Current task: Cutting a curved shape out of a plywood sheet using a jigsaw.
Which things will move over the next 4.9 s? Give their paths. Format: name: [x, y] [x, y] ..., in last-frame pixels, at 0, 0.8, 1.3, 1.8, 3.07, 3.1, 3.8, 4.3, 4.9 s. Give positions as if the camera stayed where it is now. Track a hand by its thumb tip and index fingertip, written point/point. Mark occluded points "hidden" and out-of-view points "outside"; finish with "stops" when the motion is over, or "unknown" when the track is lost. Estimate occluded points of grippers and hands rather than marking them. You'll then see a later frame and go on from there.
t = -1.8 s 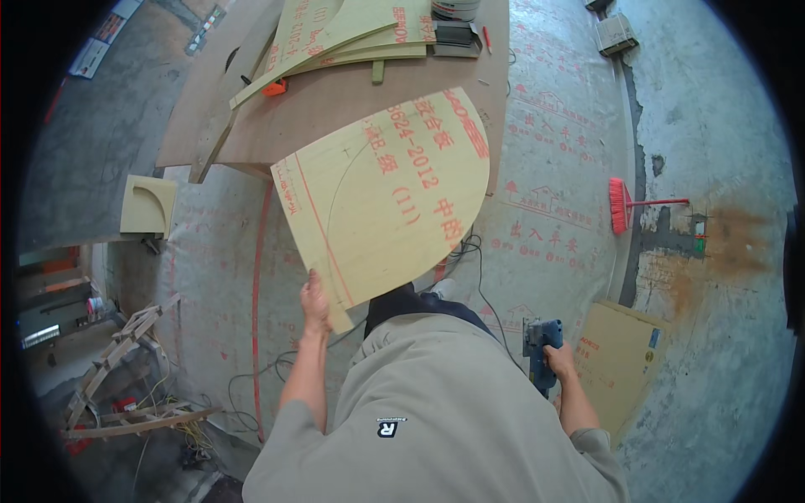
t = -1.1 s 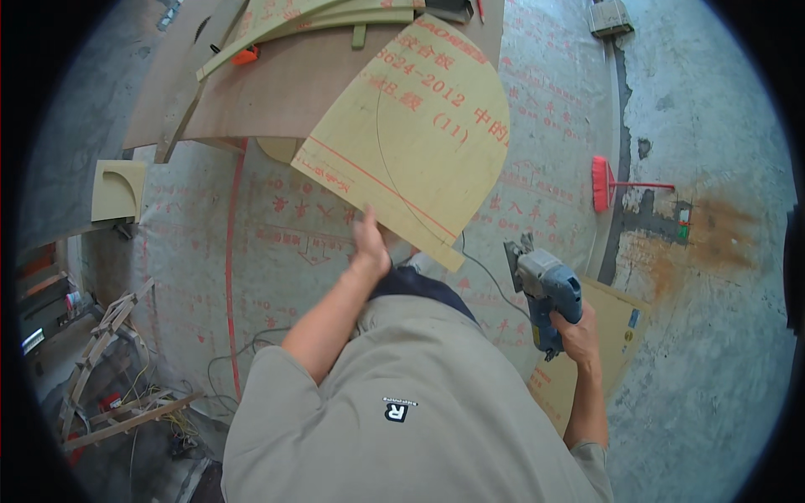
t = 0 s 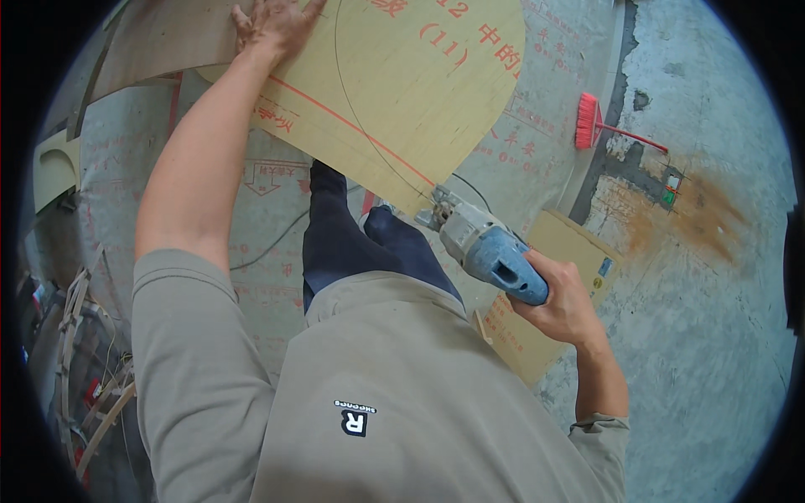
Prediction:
blue and grey jigsaw: [485, 248] [474, 244] [473, 243] stops
right hand: [514, 292]/[516, 272] [504, 295]/[508, 274] [498, 293]/[503, 273] [495, 292]/[501, 271] [494, 289]/[501, 277] stops

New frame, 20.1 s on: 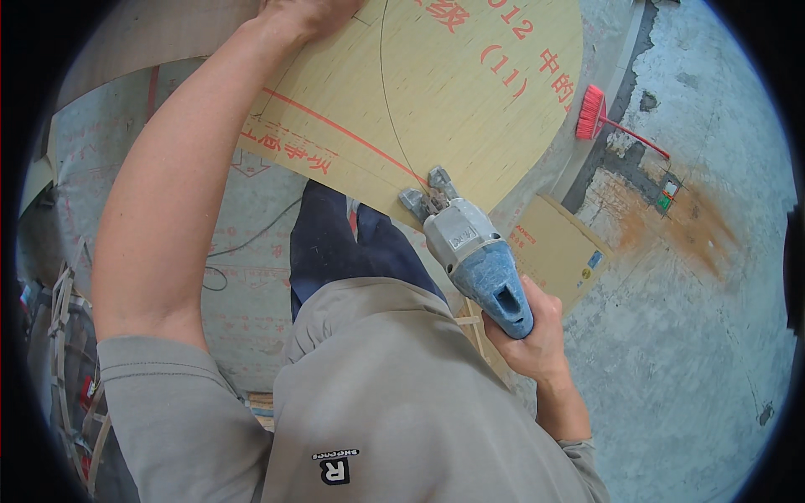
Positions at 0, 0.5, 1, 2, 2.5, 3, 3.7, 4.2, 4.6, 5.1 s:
blue and grey jigsaw: [474, 254] [474, 253] [471, 251] [468, 249] [465, 248] [463, 247] [461, 244] [463, 247] [461, 242] [458, 240]
right hand: [489, 314]/[497, 300] [487, 315]/[496, 298] [484, 313]/[496, 301] [482, 312]/[494, 299] [478, 312]/[488, 298] [475, 311]/[487, 297] [471, 314]/[485, 291] [472, 315]/[485, 290] [471, 312]/[485, 290] [467, 310]/[480, 286]

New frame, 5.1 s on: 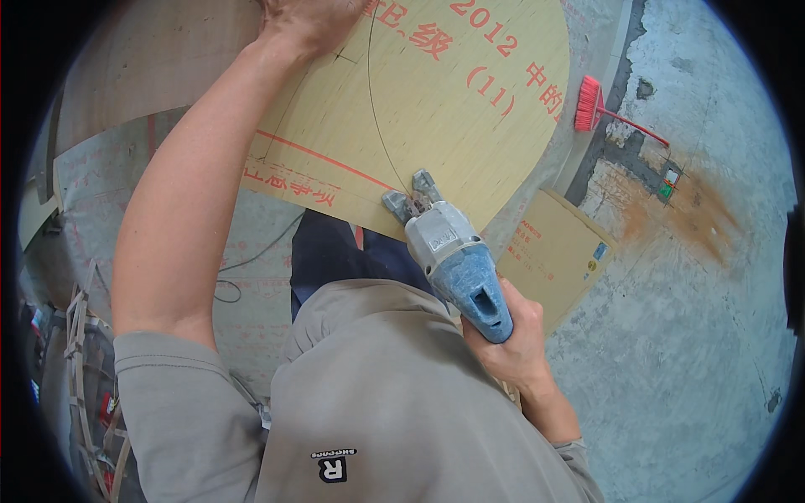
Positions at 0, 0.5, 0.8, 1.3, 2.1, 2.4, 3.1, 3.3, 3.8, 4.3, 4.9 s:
curved plywood sheet with red print: [414, 105] [413, 106] [413, 105] hidden hidden hidden [425, 84] [423, 81] [423, 74] [419, 73] [418, 86]

